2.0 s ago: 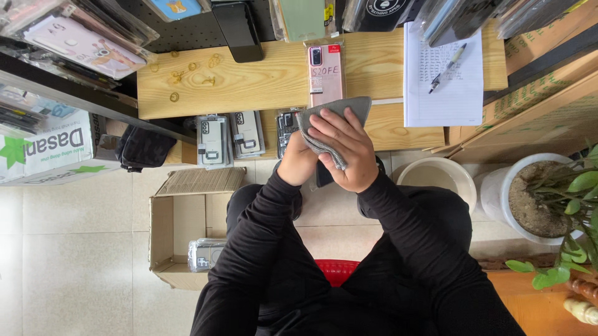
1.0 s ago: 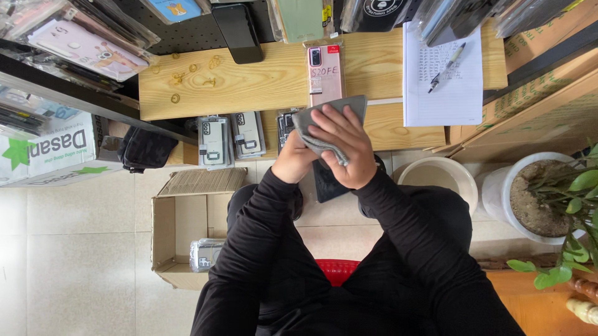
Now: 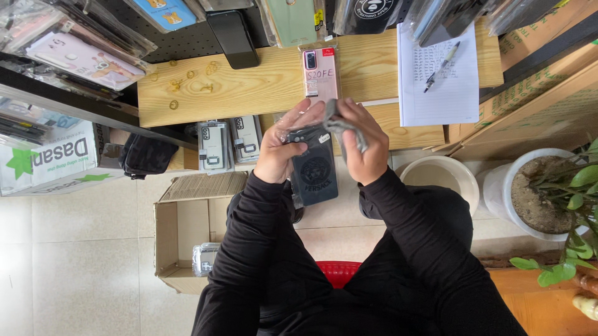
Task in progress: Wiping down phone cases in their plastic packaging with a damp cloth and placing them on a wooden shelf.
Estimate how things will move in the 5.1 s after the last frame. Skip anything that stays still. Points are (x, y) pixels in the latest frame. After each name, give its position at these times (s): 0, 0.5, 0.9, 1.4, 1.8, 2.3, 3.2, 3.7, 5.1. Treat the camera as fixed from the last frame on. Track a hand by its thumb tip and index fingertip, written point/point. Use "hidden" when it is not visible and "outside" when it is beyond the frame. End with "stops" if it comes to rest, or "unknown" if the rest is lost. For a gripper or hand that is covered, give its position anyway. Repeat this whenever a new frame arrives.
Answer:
black phone case in plastic sleeve: (313, 165) (322, 183) (323, 170) (323, 167) (318, 176) (314, 167) (326, 168) (325, 165) (319, 162)
gray cleaning cloth: (342, 127) (318, 134) (336, 117) (349, 115) (324, 125) (327, 123) (335, 117) (356, 116) (327, 125)
left hand: (313, 153)/(308, 104) (329, 151)/(331, 134) (329, 161)/(328, 116) (326, 150)/(319, 110) (326, 155)/(330, 132) (314, 151)/(303, 104) (324, 163)/(323, 114) (322, 162)/(325, 112) (315, 155)/(311, 105)
right hand: (348, 134)/(334, 118) (312, 172)/(297, 133) (338, 128)/(335, 100) (336, 141)/(334, 114) (316, 158)/(304, 131) (331, 141)/(318, 122) (333, 132)/(333, 105) (360, 122)/(353, 99) (331, 139)/(320, 116)

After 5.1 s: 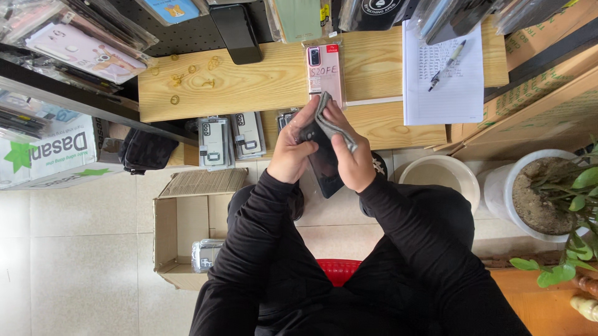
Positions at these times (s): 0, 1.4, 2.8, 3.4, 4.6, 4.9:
black phone case in plastic sleeve: (323, 161) (323, 133) (322, 131) (322, 112) (317, 116) (334, 154)
gray cleaning cloth: (333, 123) (351, 126) (364, 115) (321, 135) (324, 152) (342, 121)
left hand: (319, 153)/(316, 102) (315, 128)/(317, 112) (298, 116)/(327, 107) (301, 120)/(331, 117) (302, 124)/(325, 109) (334, 137)/(345, 118)
right hand: (336, 137)/(326, 114) (363, 119)/(354, 124) (370, 122)/(364, 98) (311, 165)/(305, 129) (312, 177)/(306, 137) (345, 144)/(343, 102)

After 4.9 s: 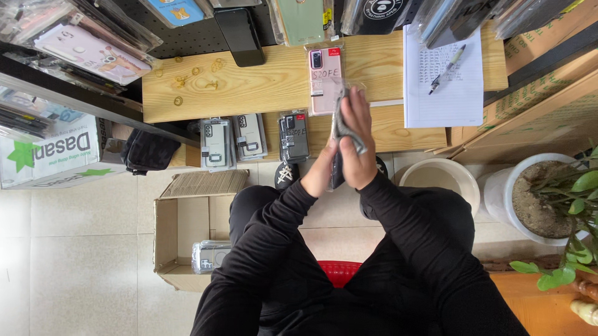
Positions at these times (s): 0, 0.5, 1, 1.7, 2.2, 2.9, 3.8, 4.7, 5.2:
black phone case in plastic sleeve: (335, 154) (334, 133) (325, 112) (320, 110) (289, 101) (305, 119) (302, 109) (337, 133) (319, 116)
gray cleaning cloth: (344, 121) (376, 113) (377, 116) (360, 137) (349, 140) (319, 151) (377, 113) (375, 109) (322, 146)
left hand: (335, 137)/(346, 119) (323, 148)/(327, 116) (324, 139)/(318, 131) (332, 129)/(328, 124) (299, 124)/(295, 121) (282, 120)/(313, 99) (295, 119)/(296, 101) (326, 146)/(330, 117) (288, 119)/(307, 101)
right hand: (347, 143)/(344, 102) (402, 100)/(402, 105) (397, 116)/(392, 90) (366, 124)/(362, 111) (353, 126)/(346, 115) (296, 190)/(285, 158) (390, 127)/(368, 86) (398, 110)/(384, 83) (294, 182)/(297, 142)

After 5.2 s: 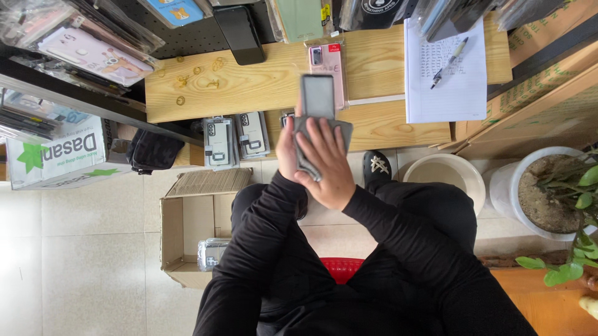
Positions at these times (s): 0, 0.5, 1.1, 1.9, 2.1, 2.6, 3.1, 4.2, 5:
black phone case in plastic sleeve: (319, 112) (353, 154) (315, 115) (333, 126) (339, 129) (301, 107) (334, 149) (284, 96) (331, 119)
gray cleaning cloth: (322, 143) (362, 104) (373, 108) (357, 108) (373, 105) (309, 148) (341, 110) (328, 135) (376, 109)
left hand: (288, 116)/(306, 97) (361, 152)/(358, 121) (309, 135)/(298, 92) (324, 149)/(323, 110) (324, 149)/(322, 109) (286, 114)/(283, 86) (323, 131)/(342, 114) (291, 121)/(277, 95) (327, 143)/(326, 112)
right hand: (295, 179)/(297, 138) (358, 121)/(360, 85) (389, 95)/(377, 91) (359, 126)/(359, 93) (394, 102)/(388, 97) (311, 190)/(289, 152) (330, 139)/(334, 99) (325, 154)/(324, 121) (406, 98)/(386, 92)

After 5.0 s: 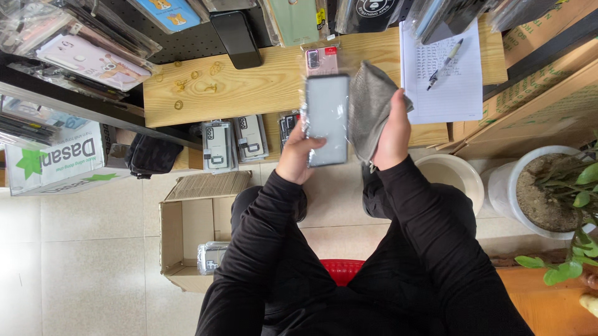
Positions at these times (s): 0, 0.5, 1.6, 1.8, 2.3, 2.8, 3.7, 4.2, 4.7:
black phone case in plastic sleeve: (327, 120) (295, 107) (338, 160) (345, 165) (325, 163) (324, 159) (329, 161) (325, 156) (326, 178)
gray cleaning cloth: (372, 110) (347, 113) (341, 116) (349, 116) (329, 123) (333, 120) (337, 110) (358, 108) (325, 132)
left hand: (324, 145)/(322, 113) (275, 108)/(293, 94) (335, 137)/(343, 119) (352, 155)/(346, 122) (325, 135)/(332, 122) (325, 136)/(334, 131) (329, 151)/(328, 111) (324, 148)/(326, 107) (325, 155)/(329, 129)
right hand: (401, 99)/(381, 94) (354, 132)/(343, 102) (351, 140)/(338, 98) (370, 124)/(345, 98) (327, 150)/(316, 123) (331, 141)/(321, 119) (338, 126)/(337, 101) (364, 122)/(351, 97) (316, 171)/(298, 144)

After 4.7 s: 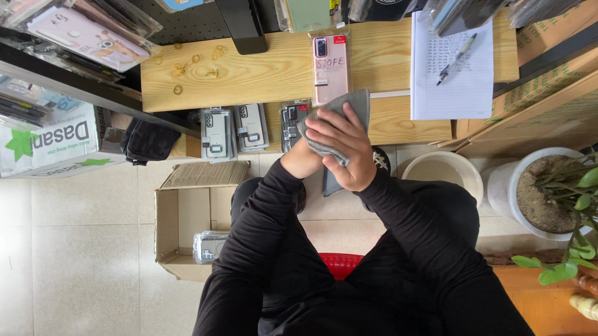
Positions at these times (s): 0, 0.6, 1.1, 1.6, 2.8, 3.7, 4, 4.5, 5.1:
black phone case in plastic sleeve: (331, 173) (324, 159) (326, 157) (344, 160) (331, 170) (321, 154) (325, 142) (342, 158) (335, 170)
gray cleaning cloth: (335, 125) (361, 119) (331, 121) (366, 106) (341, 123) (362, 118) (359, 120) (360, 107) (337, 118)
left hand: (330, 149)/(336, 122) (323, 147)/(323, 98) (331, 138)/(331, 92) (340, 156)/(351, 109) (339, 150)/(351, 134) (316, 136)/(319, 93) (319, 132)/(321, 90) (337, 152)/(347, 108) (334, 136)/(339, 113)
right hand: (323, 165)/(305, 136) (373, 115)/(350, 104) (331, 143)/(321, 119) (362, 105)/(354, 103) (327, 152)/(312, 132) (369, 111)/(353, 102) (361, 123)/(346, 102) (356, 113)/(357, 91) (328, 147)/(313, 125)

